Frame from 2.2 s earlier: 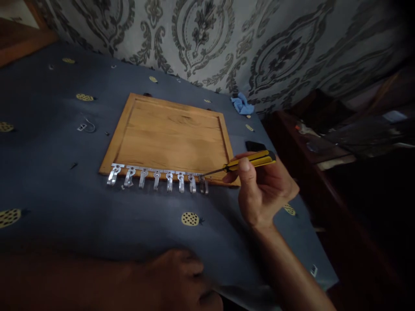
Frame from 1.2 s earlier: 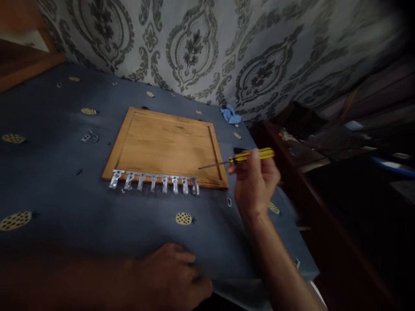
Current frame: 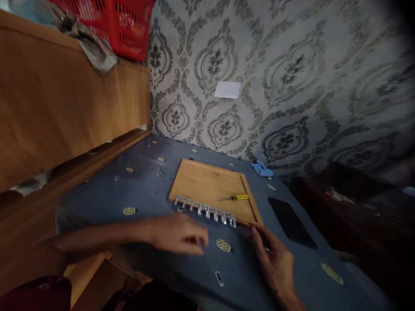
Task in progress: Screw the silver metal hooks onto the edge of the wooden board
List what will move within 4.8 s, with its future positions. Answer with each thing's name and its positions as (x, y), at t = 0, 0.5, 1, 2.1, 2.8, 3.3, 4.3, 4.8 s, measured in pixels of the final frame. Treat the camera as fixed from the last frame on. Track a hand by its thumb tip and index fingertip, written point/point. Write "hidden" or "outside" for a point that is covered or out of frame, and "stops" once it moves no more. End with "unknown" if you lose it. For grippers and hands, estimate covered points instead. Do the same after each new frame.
silver metal hook: (161, 174) (161, 174) (162, 170) (174, 173) (205, 209) (200, 212) (230, 234) (250, 226)
left hand: (199, 252)/(200, 247) (163, 170)/(163, 166) (162, 169)/(162, 166) (175, 170)/(174, 170) (208, 201)/(209, 200) (202, 189)/(201, 188) (234, 200)/(238, 205) (235, 212)/(242, 209)
right hand: (251, 230)/(247, 229) (250, 228)/(249, 227) (249, 229)/(248, 230) (244, 235)/(238, 230) (205, 217)/(202, 222) (202, 220)/(197, 227) (234, 242)/(226, 244) (250, 226)/(246, 236)

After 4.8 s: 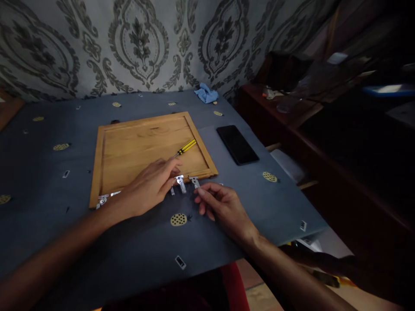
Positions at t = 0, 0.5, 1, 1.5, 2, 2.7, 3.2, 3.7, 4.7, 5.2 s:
left hand: (175, 179)/(183, 169) (188, 197)/(190, 168) (189, 192)/(191, 161) (186, 189)/(190, 163) (188, 190)/(191, 163) (187, 189)/(191, 166) (189, 188)/(192, 168) (187, 188)/(191, 168) (187, 190)/(191, 168) (188, 188)/(190, 172)
right hand: (194, 188)/(195, 197) (192, 187)/(192, 196) (190, 185)/(193, 196) (196, 191)/(189, 191) (201, 190)/(191, 180) (202, 193)/(190, 177) (202, 193)/(190, 171) (204, 195)/(192, 170) (203, 194)/(190, 174) (203, 192)/(191, 175)

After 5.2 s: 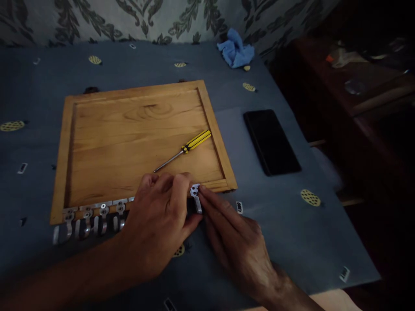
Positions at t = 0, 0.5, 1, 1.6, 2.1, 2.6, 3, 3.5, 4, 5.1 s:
left hand: (189, 206)/(195, 192) (188, 214)/(196, 174) (188, 213)/(198, 183) (188, 206)/(198, 178) (186, 206)/(197, 188) (188, 206)/(196, 185) (187, 207)/(197, 188) (194, 264)/(203, 242) (28, 240)/(39, 237) (43, 170)/(43, 175)
right hand: (210, 217)/(196, 193) (215, 219)/(193, 199) (217, 219)/(192, 196) (221, 218)/(193, 198) (219, 216)/(192, 197) (221, 218)/(198, 195) (218, 215)/(191, 200) (212, 217)/(190, 206) (211, 208)/(195, 194) (210, 205)/(198, 190)

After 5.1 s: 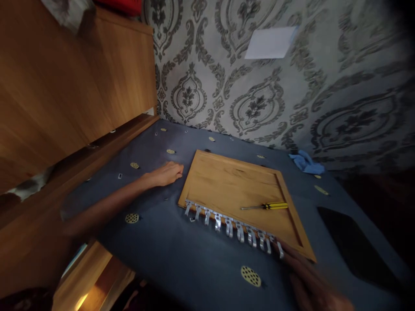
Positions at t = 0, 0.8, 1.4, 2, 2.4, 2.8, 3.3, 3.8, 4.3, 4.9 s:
left hand: (181, 175)/(179, 177) (166, 200)/(161, 210) (160, 206)/(159, 215) (206, 191)/(208, 193) (221, 180)/(229, 182) (250, 246)/(253, 252) outside (275, 272)/(284, 266) (271, 258)/(284, 230) (276, 254)/(280, 227)
right hand: (285, 269)/(271, 248) (290, 270)/(271, 249) (288, 270)/(272, 247) (293, 269)/(269, 246) (297, 270)/(269, 244) (295, 270)/(269, 241) (294, 269)/(272, 240) (292, 272)/(268, 241) (296, 277)/(267, 241) (295, 271)/(268, 240)

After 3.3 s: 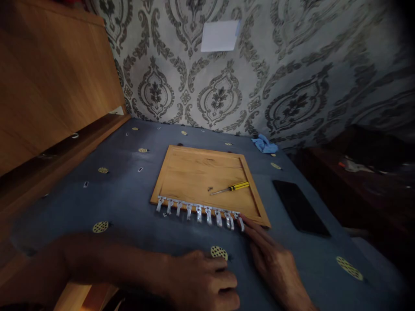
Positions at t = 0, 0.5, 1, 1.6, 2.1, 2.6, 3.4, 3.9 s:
yellow and black screwdriver: (231, 188) (231, 188) (231, 188) (231, 188) (231, 188) (231, 190) (273, 201) (269, 200)
left hand: (229, 303)/(223, 297) (236, 245)/(242, 238) (237, 233)/(244, 207) (241, 229)/(242, 205) (241, 232)/(241, 205) stops
right hand: (254, 238)/(236, 217) (254, 241)/(233, 219) (257, 244)/(233, 219) (255, 240)/(234, 218) (267, 212)/(252, 197) (248, 195)/(238, 189) (285, 190)/(276, 197) (280, 193)/(268, 195)

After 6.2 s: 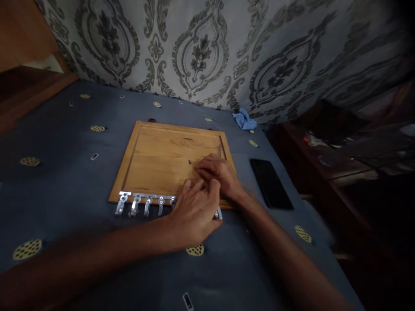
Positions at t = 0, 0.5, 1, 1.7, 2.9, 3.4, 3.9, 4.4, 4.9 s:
small dark screw: (208, 176) (228, 189) (221, 200) hidden hidden hidden hidden hidden hidden
right hand: (196, 169)/(193, 173) (223, 190)/(224, 181) (217, 202)/(217, 190) (211, 199)/(216, 196) (222, 208)/(212, 207) (223, 207)/(213, 203) (222, 206)/(212, 202) (218, 203)/(211, 203) (229, 189)/(224, 180)

